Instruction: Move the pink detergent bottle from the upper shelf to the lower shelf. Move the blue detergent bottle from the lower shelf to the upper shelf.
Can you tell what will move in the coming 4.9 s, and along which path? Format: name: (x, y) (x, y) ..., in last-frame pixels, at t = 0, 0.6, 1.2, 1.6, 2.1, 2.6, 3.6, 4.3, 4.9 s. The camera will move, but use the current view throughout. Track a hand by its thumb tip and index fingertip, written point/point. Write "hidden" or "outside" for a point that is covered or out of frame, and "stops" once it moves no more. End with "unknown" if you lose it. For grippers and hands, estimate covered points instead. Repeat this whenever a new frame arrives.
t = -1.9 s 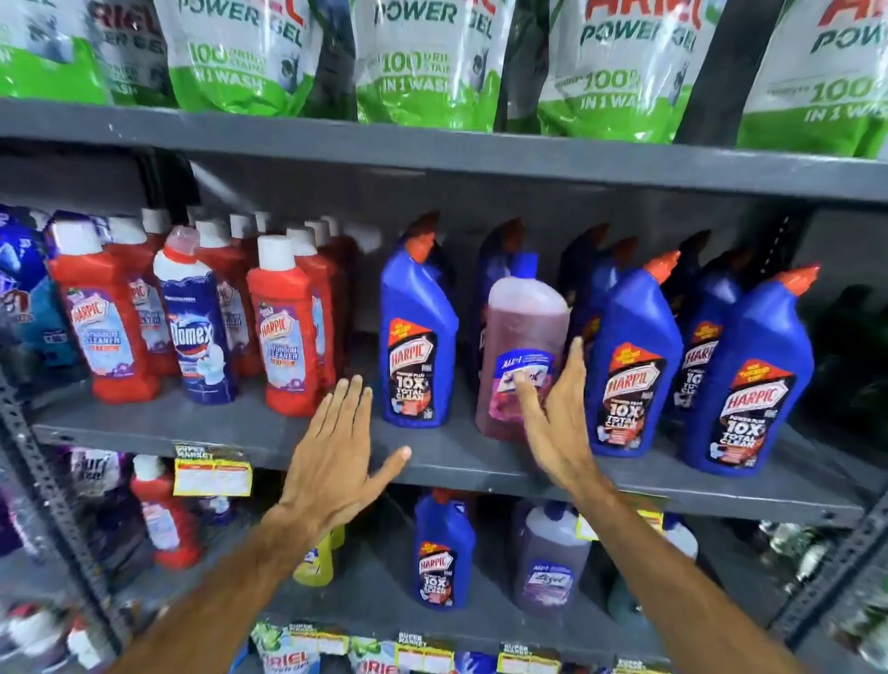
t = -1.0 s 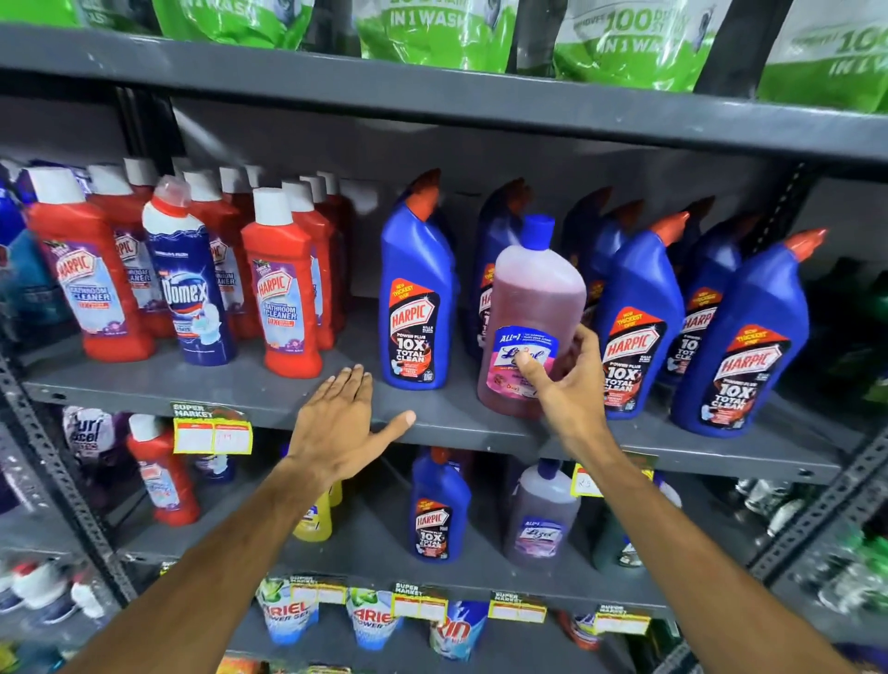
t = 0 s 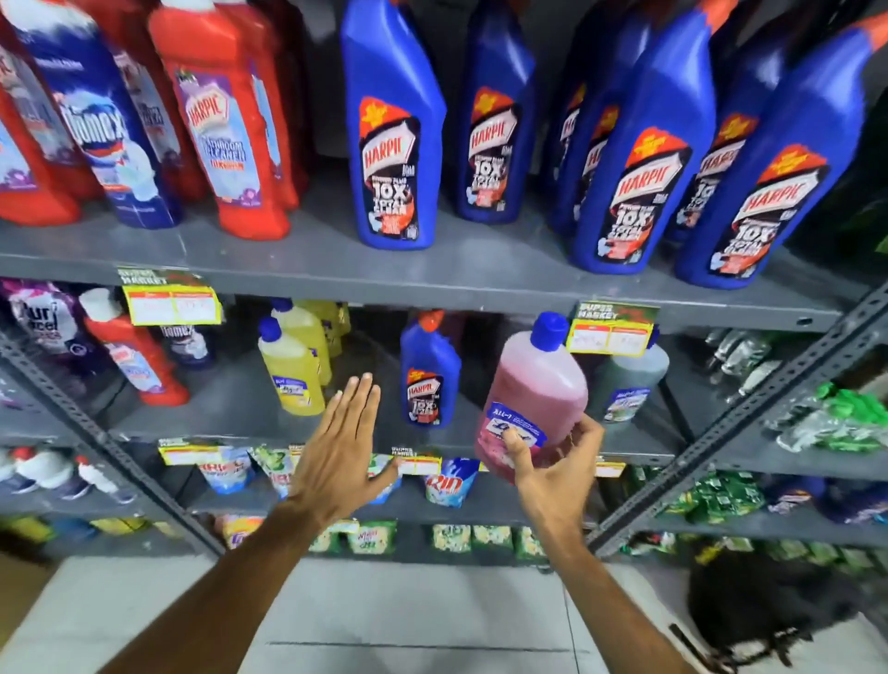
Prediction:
pink Lizol bottle with blue cap: (534, 400) (485, 391) (482, 374) stops
blue Harpic bottle with orange cap: (430, 371) (430, 371) (430, 371) (430, 371) (422, 374) (429, 395) (500, 153) (497, 171) (497, 176)
left hand: (396, 458)/(371, 388) (408, 448)/(372, 397) (405, 449)/(371, 406) (405, 448)/(373, 407) (403, 447)/(372, 406) (403, 450)/(370, 398) (396, 272)/(333, 219) stops
right hand: (508, 434)/(561, 416) (467, 417)/(505, 409) (464, 401)/(501, 395) (415, 381)/(450, 342) (410, 375)/(428, 348) (416, 398)/(433, 368) (485, 85)/(518, 46) (486, 155)/(518, 99) (485, 223)/(503, 191)

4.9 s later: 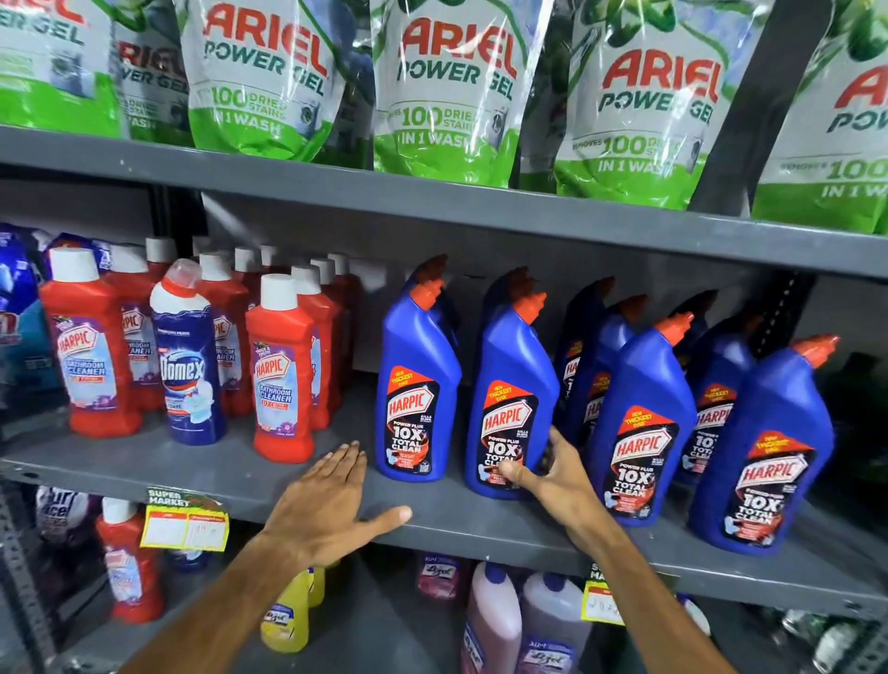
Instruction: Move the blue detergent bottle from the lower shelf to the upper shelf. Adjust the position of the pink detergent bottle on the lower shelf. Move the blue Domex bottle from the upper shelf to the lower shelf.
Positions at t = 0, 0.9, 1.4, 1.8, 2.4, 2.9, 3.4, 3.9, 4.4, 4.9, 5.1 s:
pink Lizol bottle with blue cap: (491, 624) (491, 624) (493, 621) (476, 621) (437, 597) (437, 598) (437, 597) (444, 610) stops
left hand: (406, 510)/(360, 443) outside/(368, 621) outside/(354, 627) outside/(355, 629) outside/(359, 628) outside/(360, 628) outside/(361, 627) outside/(340, 646) (203, 614)/(133, 530) (83, 497)/(33, 426) (62, 506)/(45, 430)
right hand: (495, 468)/(514, 429) (499, 654)/(527, 617) (469, 670)/(505, 652) (458, 673)/(490, 646) (425, 673)/(445, 635) (426, 673)/(446, 637) outside/(446, 638) outside/(449, 634) (270, 566)/(276, 518) (158, 430)/(206, 379) (165, 401)/(220, 365)

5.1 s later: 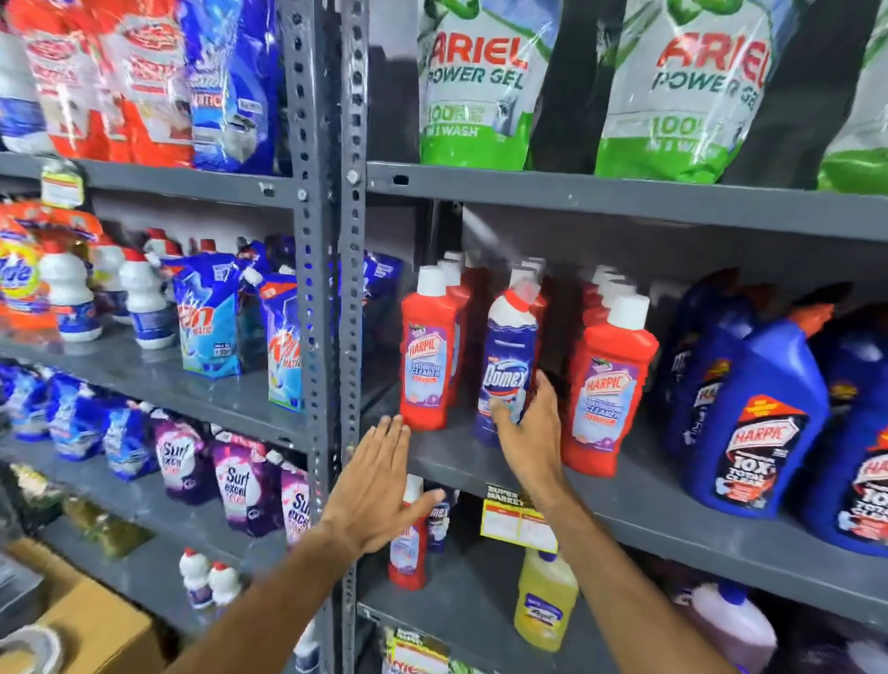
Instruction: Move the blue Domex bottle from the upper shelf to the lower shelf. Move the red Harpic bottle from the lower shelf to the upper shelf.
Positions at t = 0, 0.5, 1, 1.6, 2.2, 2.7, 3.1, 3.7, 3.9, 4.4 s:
dark blue Domex bottle: (508, 361) (511, 371) (495, 403) (459, 561) (476, 560) (475, 539) stops
red Harpic bottle with white cap: (409, 539) (409, 539) (409, 539) (409, 539) (409, 539) (409, 539) (409, 539) (413, 539) (418, 566) (453, 516)
left hand: (439, 491)/(401, 420) (433, 487)/(401, 431) (422, 528)/(392, 457) (398, 631)/(371, 565) (422, 636)/(387, 587) (430, 632)/(392, 584) (424, 630)/(389, 583) (420, 641)/(392, 591) (406, 669)/(377, 613) (411, 516)/(379, 452)
right hand: (494, 405)/(530, 374) (490, 401)/(518, 382) (469, 448)/(501, 419) (438, 605)/(464, 572) (460, 593)/(481, 571) (462, 574)/(488, 556) (432, 611)/(449, 595) (401, 566)/(418, 544) (407, 597)/(422, 573) (440, 560)/(449, 517)

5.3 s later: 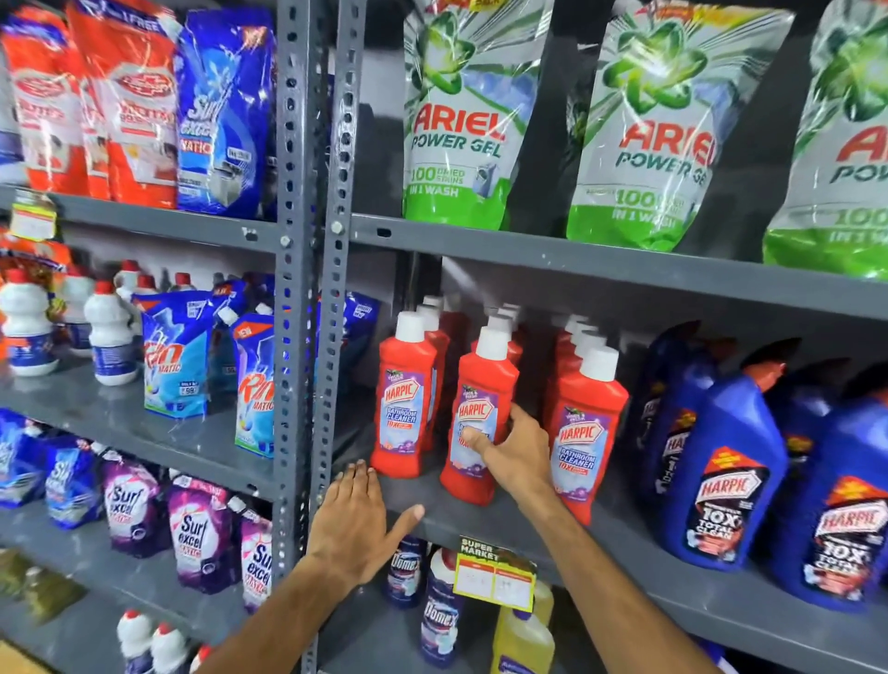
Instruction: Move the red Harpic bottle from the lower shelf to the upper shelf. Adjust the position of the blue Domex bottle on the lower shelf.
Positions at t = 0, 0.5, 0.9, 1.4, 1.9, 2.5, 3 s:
dark blue Domex bottle: (443, 605) (443, 605) (443, 605) (443, 605) (443, 605) (445, 592) (390, 579)
left hand: (418, 508)/(366, 462) (417, 510)/(367, 463) (416, 510)/(368, 464) (415, 533)/(378, 472) outside/(351, 625) outside/(355, 632) outside/(356, 631)
right hand: (462, 435)/(486, 412) (461, 492)/(483, 459) (461, 488)/(483, 457) (483, 484)/(498, 461) (432, 651)/(443, 627) (424, 643)/(446, 619) (372, 635)/(391, 610)

